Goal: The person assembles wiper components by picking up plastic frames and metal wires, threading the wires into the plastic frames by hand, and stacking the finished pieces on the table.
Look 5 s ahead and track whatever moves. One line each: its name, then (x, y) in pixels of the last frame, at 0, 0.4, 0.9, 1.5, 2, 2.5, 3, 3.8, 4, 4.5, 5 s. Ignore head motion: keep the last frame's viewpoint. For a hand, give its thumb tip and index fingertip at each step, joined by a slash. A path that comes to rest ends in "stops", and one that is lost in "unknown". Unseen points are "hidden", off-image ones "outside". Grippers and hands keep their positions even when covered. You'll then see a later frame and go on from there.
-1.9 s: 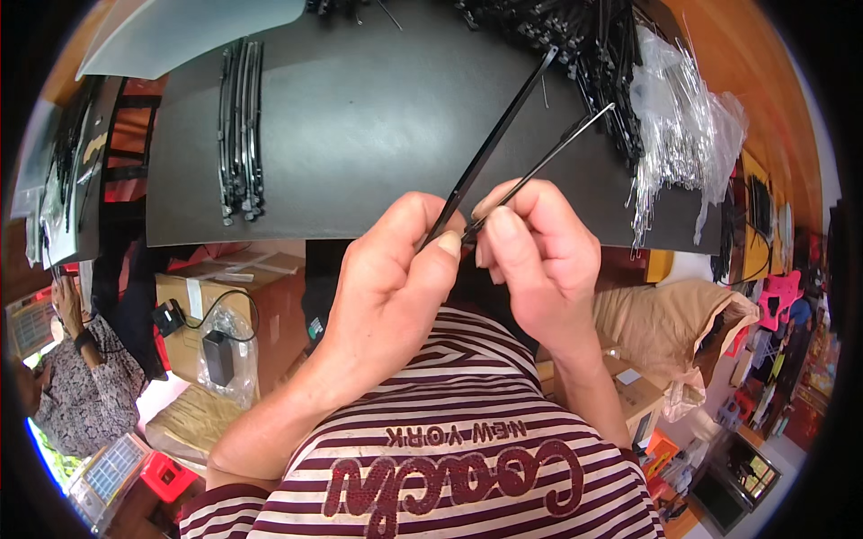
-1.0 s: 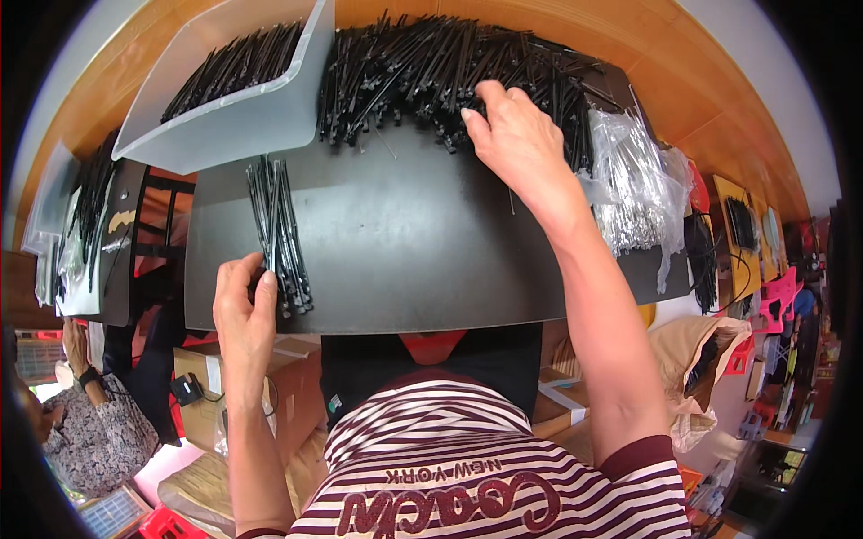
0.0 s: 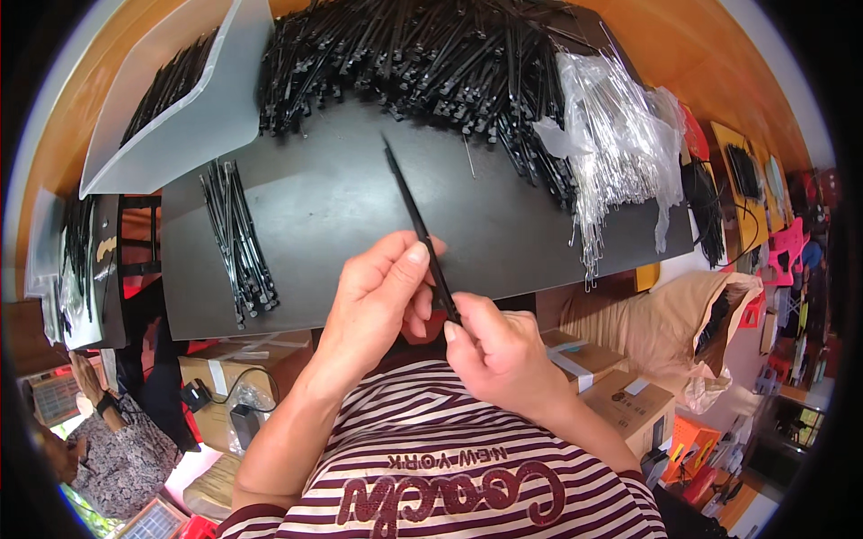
black plastic wiper frame: (422, 234) (435, 257) (420, 274) (411, 277) (402, 272) (397, 276) (379, 294) (350, 304) (350, 304) (366, 281) (364, 274)
thin hooked metal wire: hidden hidden hidden (603, 214) (628, 229) (490, 244) (429, 279) (407, 283) (409, 269) (403, 257) (424, 248)
left hand: (430, 250)/(444, 259) (432, 262)/(447, 271) (412, 264)/(432, 280) (402, 268)/(425, 282) (405, 277)/(421, 280) (391, 286)/(412, 288) (362, 295)/(388, 288) (330, 335)/(350, 314) (345, 330)/(360, 313) (378, 319)/(381, 325) (379, 320)/(376, 313)
right hand: (453, 327)/(456, 305) (458, 321)/(462, 325) (624, 223)/(622, 228) (616, 232)/(623, 244) (642, 256)/(646, 258) (462, 282)/(456, 291) (437, 302)/(425, 304) (411, 295)/(413, 300) (404, 301)/(406, 306) (404, 308)/(396, 305) (402, 294)/(405, 298)

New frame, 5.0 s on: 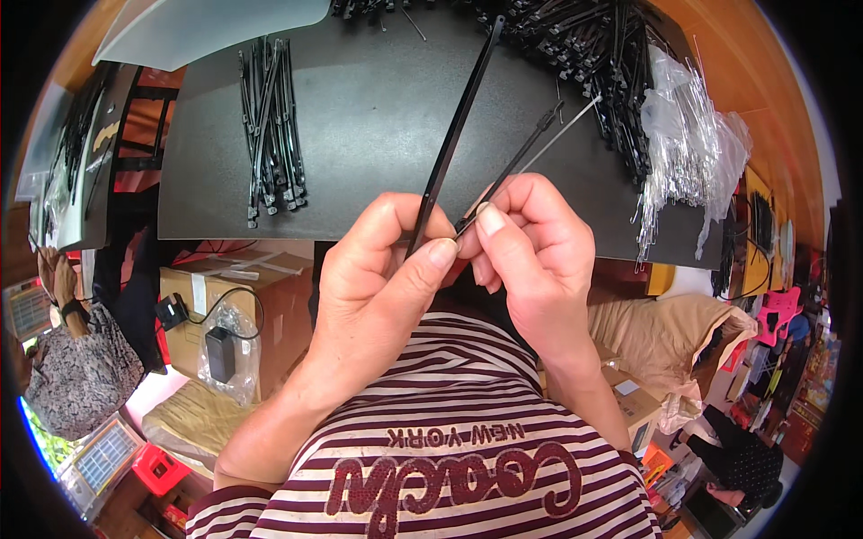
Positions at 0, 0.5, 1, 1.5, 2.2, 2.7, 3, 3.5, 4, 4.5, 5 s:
black plastic wiper frame: (442, 182) (455, 179) (480, 171) (462, 149) (250, 117) (256, 118) (224, 136) hidden hidden hidden hidden
black plastic wiper frame: hidden hidden hidden hidden hidden hidden hidden hidden hidden (511, 4) (476, 18)
bundle of assembled black wiper pieces: (271, 128) (271, 128) (271, 128) (271, 128) (271, 128) (271, 128) (271, 128) (271, 128) (259, 109) (253, 124) (253, 124)
left hand: (450, 241)/(445, 232) (454, 236)/(448, 230) (447, 245)/(443, 245) (439, 232)/(444, 233) (230, 161)/(231, 143) (221, 156)/(233, 126) (208, 160)/(201, 144) (249, 140)/(222, 133) (270, 154)/(244, 94) (395, 134)/(404, 100) (414, 71)/(411, 44)
right hand: (482, 215)/(483, 222) (474, 207)/(484, 219) (476, 216)/(492, 220) (469, 215)/(484, 224) (520, 11)/(527, 17) outside outside outside (521, 8)/(532, 25) (492, 42)/(483, 82) (459, 30)/(455, 51)

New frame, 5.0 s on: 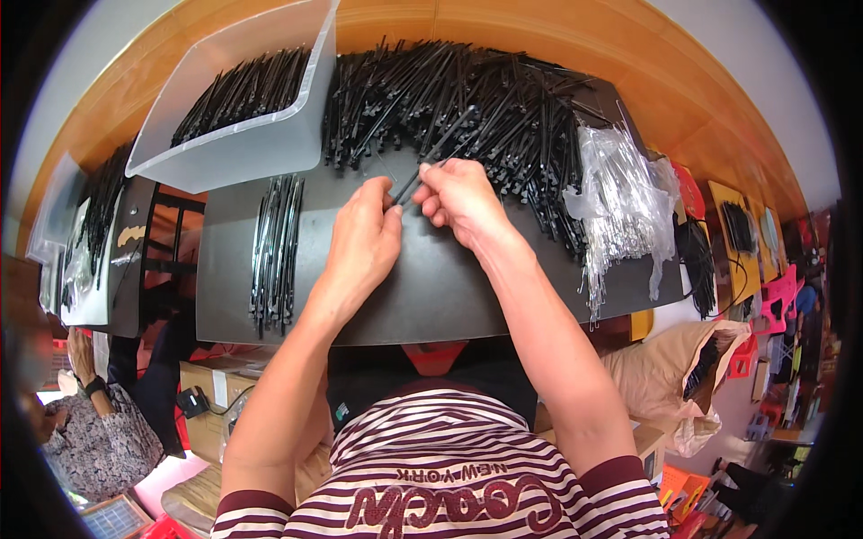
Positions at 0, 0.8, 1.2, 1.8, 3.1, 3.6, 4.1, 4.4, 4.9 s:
black plastic wiper frame: (434, 155) (440, 288) (454, 306) (443, 309) (426, 306) (439, 309) (421, 324) (411, 329) (402, 329)
thin hooked metal wire: hidden hidden hidden (606, 275) (486, 293) (464, 308) (452, 321) (444, 326) (440, 324)
left hand: (393, 209)/(389, 185) (432, 296)/(440, 289) (443, 312)/(453, 305) (432, 322)/(442, 312) (432, 329)/(442, 328) (438, 343)/(442, 328) (422, 348)/(424, 336) (416, 359)/(415, 346) (407, 361)/(406, 346)
right hand: (423, 167)/(422, 185) (612, 277)/(603, 290) (613, 289)/(614, 293) (622, 295)/(624, 298) (475, 319)/(472, 320) (467, 323)/(458, 320) (458, 339)/(447, 334) (448, 341)/(441, 341) (445, 338)/(438, 335)

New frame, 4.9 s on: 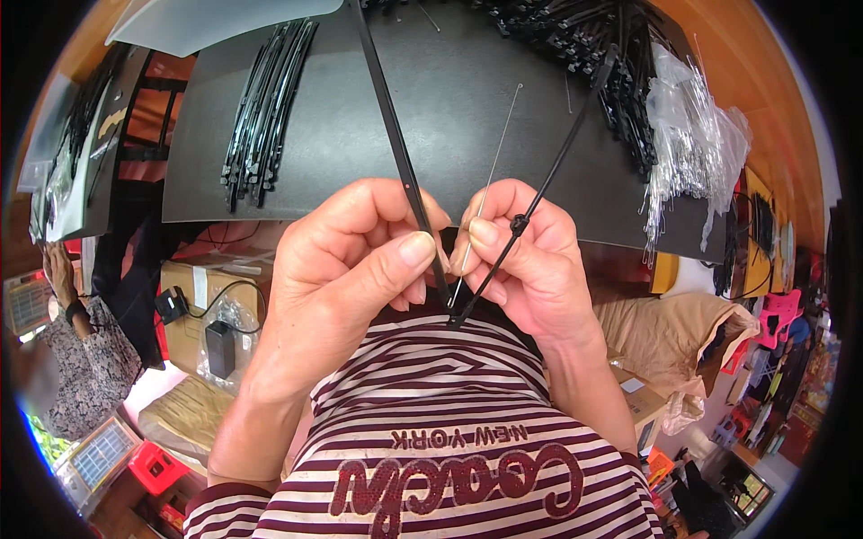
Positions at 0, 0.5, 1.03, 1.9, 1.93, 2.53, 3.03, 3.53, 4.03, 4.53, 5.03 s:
black plastic wiper frame: (429, 195) (428, 188) (450, 173) (485, 161) (484, 161) (481, 168) (500, 176) (505, 177) (225, 82) (258, 111) (244, 114)
black plastic wiper frame: hidden hidden hidden hidden hidden hidden hidden hidden hidden outside (486, 123)
thin hooked metal wire: (483, 199) (490, 190) (502, 162) (567, 178) (568, 176) (552, 179) (544, 178) (556, 183) hidden hidden hidden
left hand: (436, 239)/(432, 221) (429, 231)/(439, 210) (467, 224)/(465, 222) (477, 234)/(471, 228) (478, 235)/(471, 227) (475, 226)/(468, 226) (469, 235)/(462, 238) (475, 243)/(471, 244) (218, 140)/(232, 134) (241, 150)/(238, 135) (236, 156)/(229, 133)
right hand: (487, 221)/(476, 216) (476, 219)/(474, 217) (486, 209)/(485, 209) (522, 200)/(516, 191) (521, 200)/(515, 191) (517, 194)/(516, 209) (510, 194)/(512, 212) (515, 209)/(519, 221) (523, 159)/(523, 165) outside/(453, 14) (486, 215)/(448, 241)

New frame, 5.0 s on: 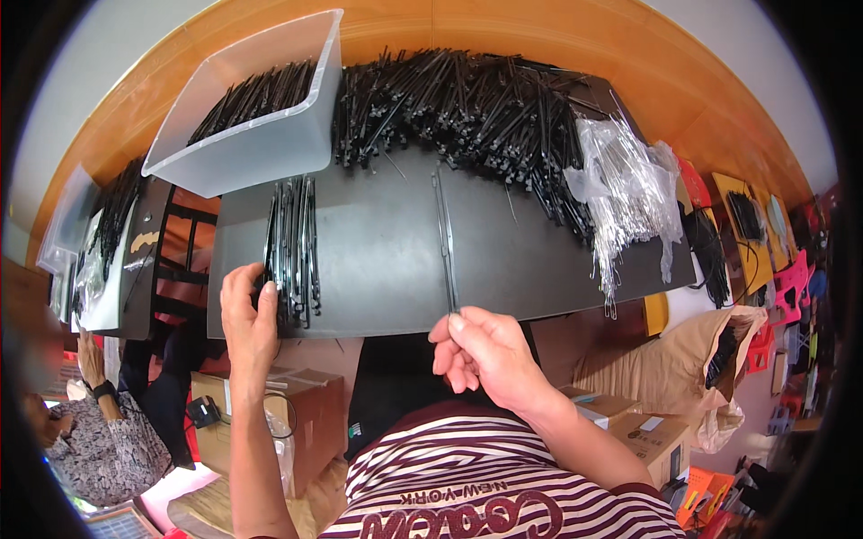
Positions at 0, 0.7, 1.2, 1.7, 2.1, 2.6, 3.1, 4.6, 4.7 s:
black plastic wiper frame: (446, 249) (455, 290) (437, 303) (438, 306) (470, 317) (480, 314) (473, 301) (444, 329) (442, 331)
thin hooked metal wire: hidden hidden hidden (618, 269) (634, 252) (632, 283) (579, 329) (493, 311) (493, 313)
left hand: (269, 290)/(261, 271) (453, 304)/(459, 327) (434, 309)/(445, 325) (436, 313)/(445, 328) (472, 333)/(476, 347) (485, 333)/(485, 344) (482, 322)/(487, 328) (452, 348)/(455, 353) (451, 348)/(454, 353)
right hand: (458, 316)/(436, 340) (474, 349)/(477, 365) (639, 267)/(636, 273) (632, 289)/(637, 295) (650, 267)/(648, 271) (653, 309)/(655, 307) (634, 364)/(643, 365) (487, 345)/(480, 345) (487, 348)/(481, 346)

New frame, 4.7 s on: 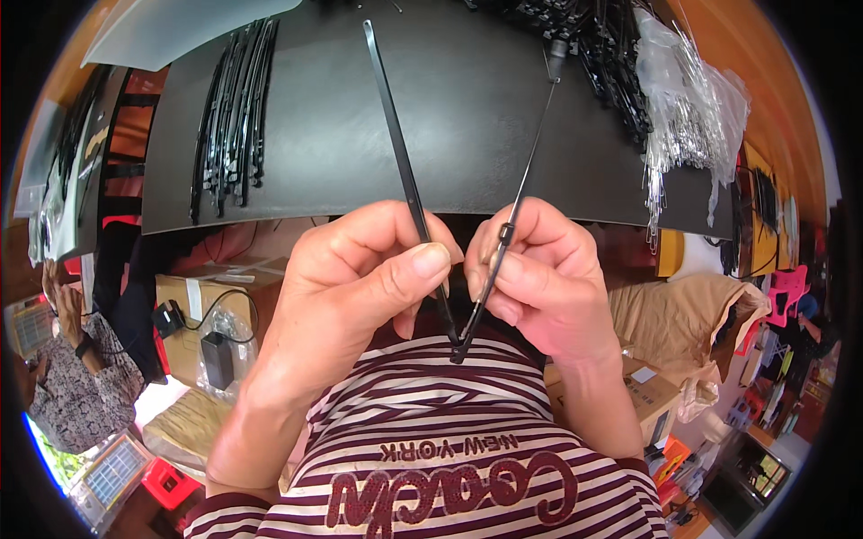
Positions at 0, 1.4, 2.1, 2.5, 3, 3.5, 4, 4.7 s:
black plastic wiper frame: (431, 216) (420, 204) (440, 199) (439, 197) (467, 210) (472, 213) (192, 92) (209, 110)
thin hooked metal wire: (516, 199) (492, 176) (512, 185) (528, 198) (529, 202) (529, 212) hidden hidden
left hand: (444, 247)/(447, 255) (432, 264)/(433, 267) (445, 269)/(442, 264) (442, 267)/(443, 253) (448, 265)/(448, 260) (450, 273)/(456, 279) (178, 155)/(184, 138) (200, 161)/(194, 136)
right hand: (501, 253)/(490, 249) (460, 242)/(458, 236) (486, 232)/(480, 224) (479, 237)/(471, 218) (487, 236)/(476, 236) (492, 243)/(488, 257) (540, 105)/(543, 105) (530, 18)/(522, 8)

